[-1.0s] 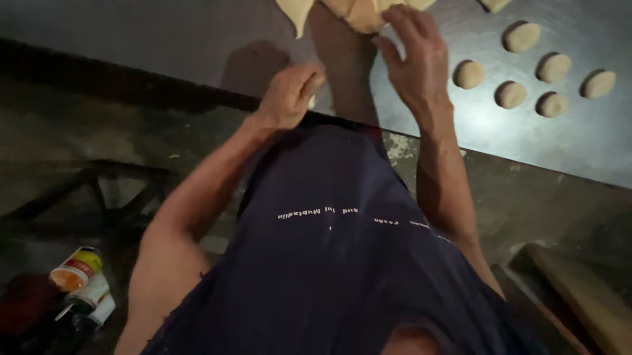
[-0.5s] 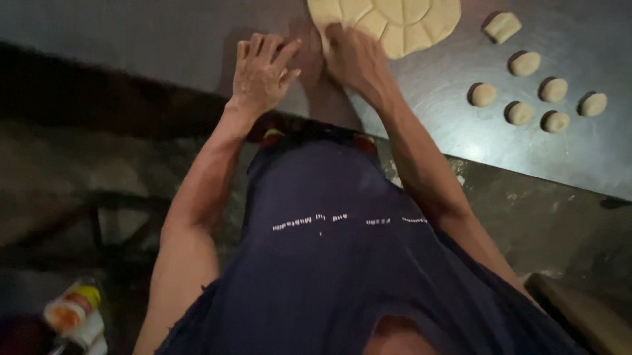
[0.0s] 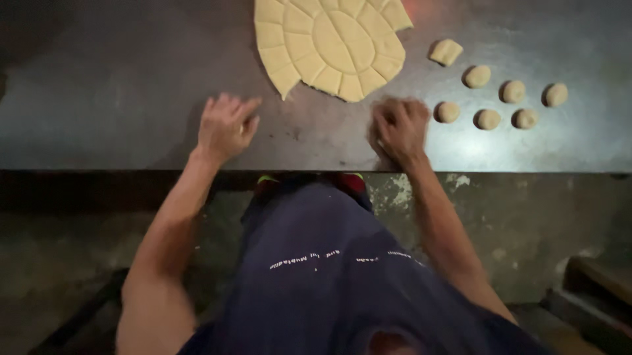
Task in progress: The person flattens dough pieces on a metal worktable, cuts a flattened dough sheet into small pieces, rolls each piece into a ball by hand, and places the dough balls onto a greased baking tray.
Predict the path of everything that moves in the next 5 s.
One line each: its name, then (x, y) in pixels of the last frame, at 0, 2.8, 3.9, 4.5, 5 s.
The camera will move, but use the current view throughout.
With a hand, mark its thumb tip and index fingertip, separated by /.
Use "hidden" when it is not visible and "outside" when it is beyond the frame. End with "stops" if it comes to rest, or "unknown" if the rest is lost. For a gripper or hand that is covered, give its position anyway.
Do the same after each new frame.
small dough piece: hidden (232, 147) (465, 116) (480, 165) (480, 165)
left hand: (265, 116)/(266, 97) (224, 140)/(214, 129) (380, 136)/(383, 115) (349, 143)/(346, 141) (297, 120)/(292, 110)
right hand: (376, 115)/(385, 108) (396, 129)/(406, 121) (433, 116)/(443, 97) (371, 115)/(364, 97) (368, 121)/(380, 114)

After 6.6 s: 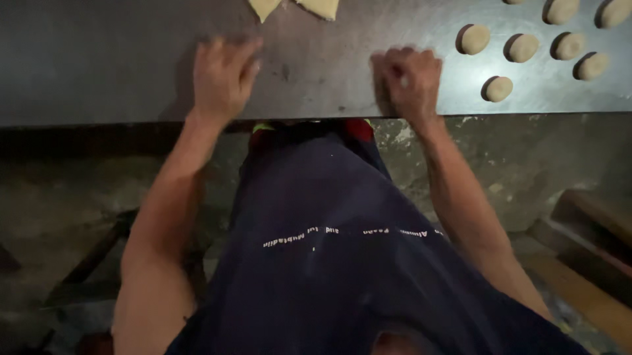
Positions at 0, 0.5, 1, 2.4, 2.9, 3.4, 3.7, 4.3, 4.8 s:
scored dough sheet: (301, 6) (301, 6) (301, 6) (301, 6) outside outside outside stops
small dough piece: hidden hidden (241, 81) (536, 78) stops
small dough piece: hidden (389, 79) (360, 86) (623, 59) outside stops
small dough piece: hidden hidden hidden hidden outside (249, 90) outside (189, 37) hidden

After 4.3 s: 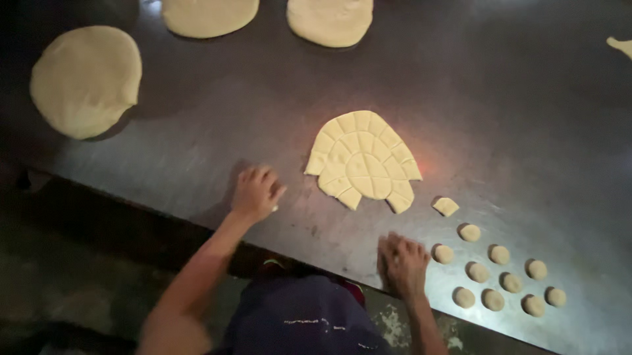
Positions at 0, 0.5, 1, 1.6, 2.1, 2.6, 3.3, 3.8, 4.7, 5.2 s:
scored dough sheet: (363, 160) (363, 160) (363, 160) (363, 160) (363, 160) (363, 160) (363, 160) (363, 160) (396, 193) (348, 196)
small dough piece: (274, 206) hidden hidden (257, 225) (262, 219) (256, 216) (454, 231) (466, 225) stops
left hand: (284, 195)/(275, 189) (291, 187)/(291, 178) (291, 195)/(293, 182) (277, 215)/(282, 199) (281, 194)/(276, 194) (273, 177)/(266, 153) (442, 248)/(447, 232) (350, 222)/(356, 206) (375, 258)/(364, 255) (323, 211)/(324, 195)
right hand: (382, 249)/(392, 243) (380, 223)/(384, 223) (371, 232)/(376, 230) (367, 256)/(368, 258) (398, 255)/(399, 248) unknown

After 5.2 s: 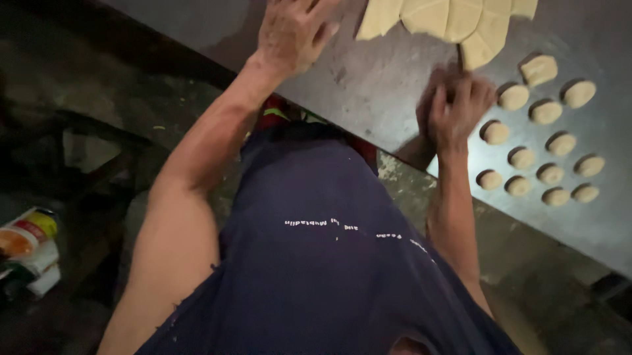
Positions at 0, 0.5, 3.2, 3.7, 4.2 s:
small dough piece: hidden hidden (265, 33) (407, 38) (553, 44)
small dough piece: hidden hidden (401, 125) (577, 95) hidden
left hand: (326, 34)/(330, 9) (322, 37)/(323, 17) (261, 9)/(248, 4) unknown
right hand: (431, 91)/(445, 86) (409, 82)/(416, 86) (428, 104)/(433, 99) (557, 74)/(561, 76) (536, 20)/(544, 18)

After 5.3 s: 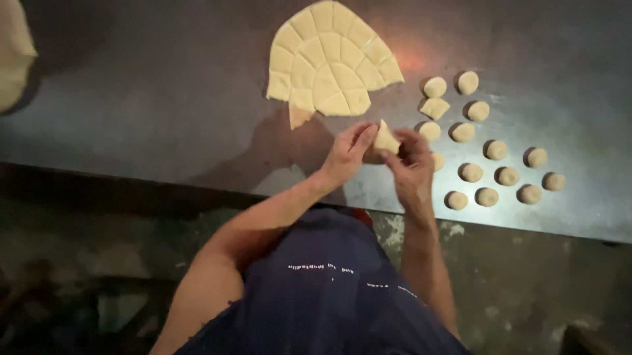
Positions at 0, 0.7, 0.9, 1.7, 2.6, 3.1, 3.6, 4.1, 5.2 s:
small dough piece: (375, 144) hidden hidden hidden hidden (253, 162) (248, 158) (382, 140) (404, 126)
small dough piece: (389, 140) hidden hidden hidden hidden (375, 170) hidden hidden hidden
left hand: (370, 129)/(377, 129) (276, 124)/(271, 117) (254, 133)/(253, 124) (249, 163)/(252, 151) (265, 150)/(267, 138) unknown
right hand: (386, 151)/(401, 130) (359, 140)/(367, 140) (364, 148)/(366, 144) (359, 172)/(363, 168) (363, 161)/(368, 159) unknown

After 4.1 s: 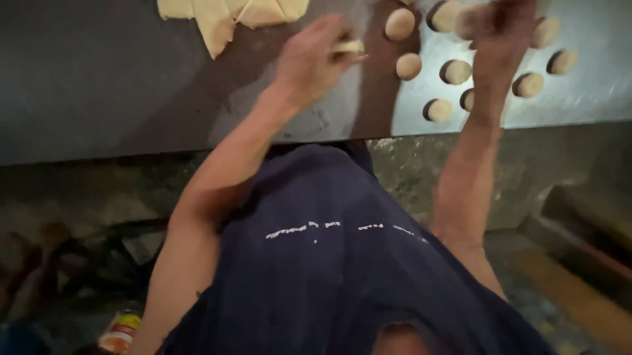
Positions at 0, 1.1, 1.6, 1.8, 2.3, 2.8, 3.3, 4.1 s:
scored dough sheet: (232, 14) hidden outside outside outside stops
small dough piece: (348, 47) (364, 34) stops
small dough piece: hidden hidden (193, 10) (181, 59) (85, 43) outside hidden hidden
small dough piece: hidden hidden hidden hidden (122, 46) (259, 154) hidden hidden
right hand: (468, 23)/(482, 4) (262, 5)/outside outside outside (164, 58)/outside (250, 155)/(244, 146) (293, 47)/(302, 42) (296, 50)/(301, 44)

